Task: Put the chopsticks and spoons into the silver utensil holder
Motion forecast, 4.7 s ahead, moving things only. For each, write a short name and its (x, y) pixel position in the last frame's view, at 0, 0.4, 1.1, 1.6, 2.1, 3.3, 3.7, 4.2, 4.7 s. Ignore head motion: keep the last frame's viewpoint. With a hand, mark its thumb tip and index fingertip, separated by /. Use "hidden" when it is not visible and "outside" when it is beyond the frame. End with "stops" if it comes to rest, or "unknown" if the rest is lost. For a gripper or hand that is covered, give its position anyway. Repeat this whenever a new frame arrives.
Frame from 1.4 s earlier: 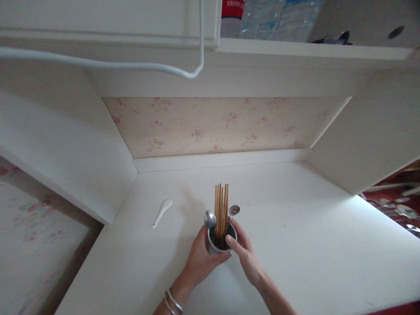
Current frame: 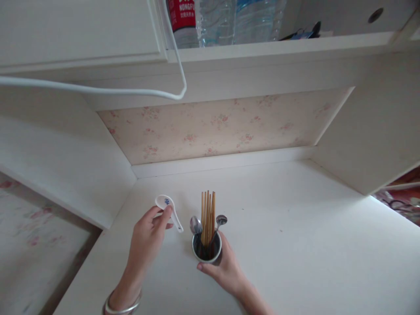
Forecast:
silver perforated utensil holder: (207, 249) (209, 248) (213, 246) (265, 195) (270, 188) (264, 187) stops
bunch of wooden chopsticks: (207, 220) (207, 220) (217, 214) (276, 171) (276, 165) (271, 164) stops
large metal spoon: (196, 229) (196, 229) (203, 223) (261, 177) (265, 172) (261, 172) stops
long thin metal spoon: (219, 224) (219, 224) (227, 222) (285, 180) (284, 171) (278, 170) stops
white ceramic soup spoon: (169, 209) (205, 236) (210, 242) (266, 188) (270, 180) stops
left hand: (171, 207)/(172, 212) (203, 233)/(200, 231) (191, 236)/(187, 237) (197, 245)/(193, 253) (196, 244)/(193, 254) (202, 238)/(198, 249) (201, 238)/(200, 248) stops

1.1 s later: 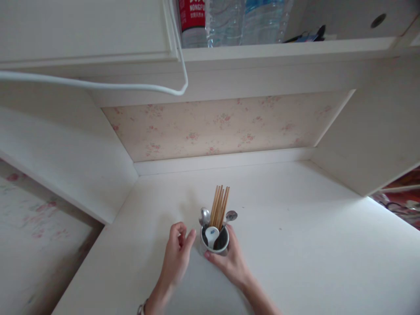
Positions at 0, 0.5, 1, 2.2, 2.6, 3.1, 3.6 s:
silver perforated utensil holder: (215, 241) (265, 194) (270, 187) (265, 186) stops
bunch of wooden chopsticks: (219, 211) (277, 170) (277, 165) (272, 164) stops
large metal spoon: (205, 219) (262, 176) (266, 171) (262, 171) stops
long thin metal spoon: (228, 219) (285, 179) (284, 170) (280, 169) stops
white ceramic soup spoon: (212, 236) (267, 187) (271, 178) stops
left hand: (193, 231)/(189, 232) (198, 240)/(195, 249) (197, 240)/(194, 249) (204, 234)/(199, 244) (202, 234)/(201, 243) stops
right hand: (208, 253)/(215, 224) (262, 193)/(271, 184) (270, 187)/(273, 177) (206, 228)/(203, 231) (200, 229)/(197, 236) stops

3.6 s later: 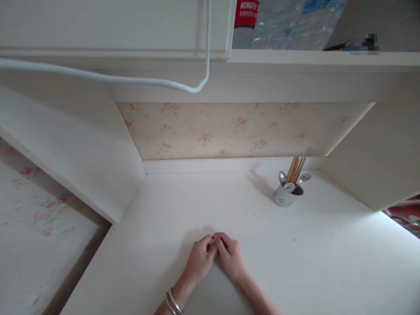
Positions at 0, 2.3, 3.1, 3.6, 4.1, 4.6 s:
silver perforated utensil holder: (286, 196) (275, 203) (220, 275) (209, 286) (200, 293) (211, 306)
bunch of wooden chopsticks: (295, 172) (276, 175) (186, 246) (183, 256) (180, 258) (188, 261)
large metal spoon: (283, 179) (270, 182) hidden hidden hidden hidden
long thin metal spoon: (303, 179) (284, 181) hidden hidden hidden hidden
white ceramic soup spoon: (289, 187) (282, 192) (201, 238) (180, 237) (176, 239) (173, 232)
left hand: (216, 242)/(217, 251) (207, 227)/(207, 234) (175, 222)/(183, 214) (177, 222)/(180, 220) (176, 221)/(177, 221) (174, 215)/(174, 219)
right hand: (215, 236)/(211, 243) (269, 199)/(276, 195) (215, 278)/(217, 256) (205, 294)/(211, 269) (198, 302)/(200, 273) outside/(202, 286)

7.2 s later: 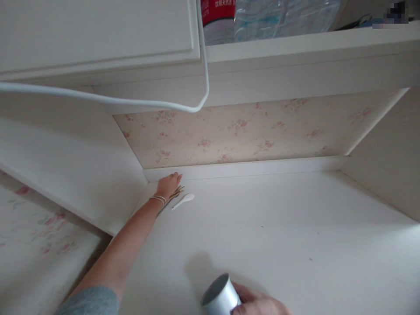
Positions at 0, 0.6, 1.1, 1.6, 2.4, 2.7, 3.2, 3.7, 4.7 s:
silver perforated utensil holder: (221, 298) (221, 300) (226, 312) outside outside outside outside outside (227, 302)
bunch of wooden chopsticks: (170, 198) (161, 201) (161, 203) (166, 196) (163, 204) (162, 207) (161, 210) (163, 208) (161, 211)
large metal spoon: hidden (159, 189) hidden hidden hidden (160, 192) (159, 192) (158, 192) (148, 198)
left hand: (182, 177)/(178, 179) (162, 198)/(161, 198) (160, 201)/(159, 202) (165, 199)/(166, 198) (163, 199)/(163, 200) (161, 202)/(164, 198) (168, 202)/(165, 204) (159, 195)/(161, 194) (165, 213)/(161, 211)
right hand: outside/(214, 298) outside/(213, 298) outside/(213, 304) outside/(214, 304) outside/(212, 301) outside/(213, 304) outside/(213, 303) outside/(215, 303) (233, 297)/(223, 280)

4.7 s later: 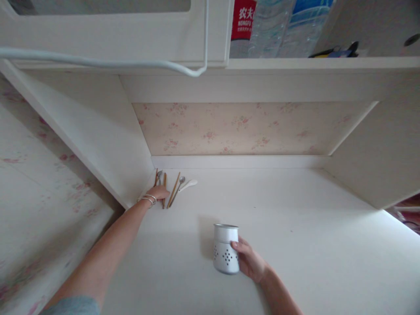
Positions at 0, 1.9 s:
left hand: (171, 193)/(167, 192) (184, 225)/(185, 224)

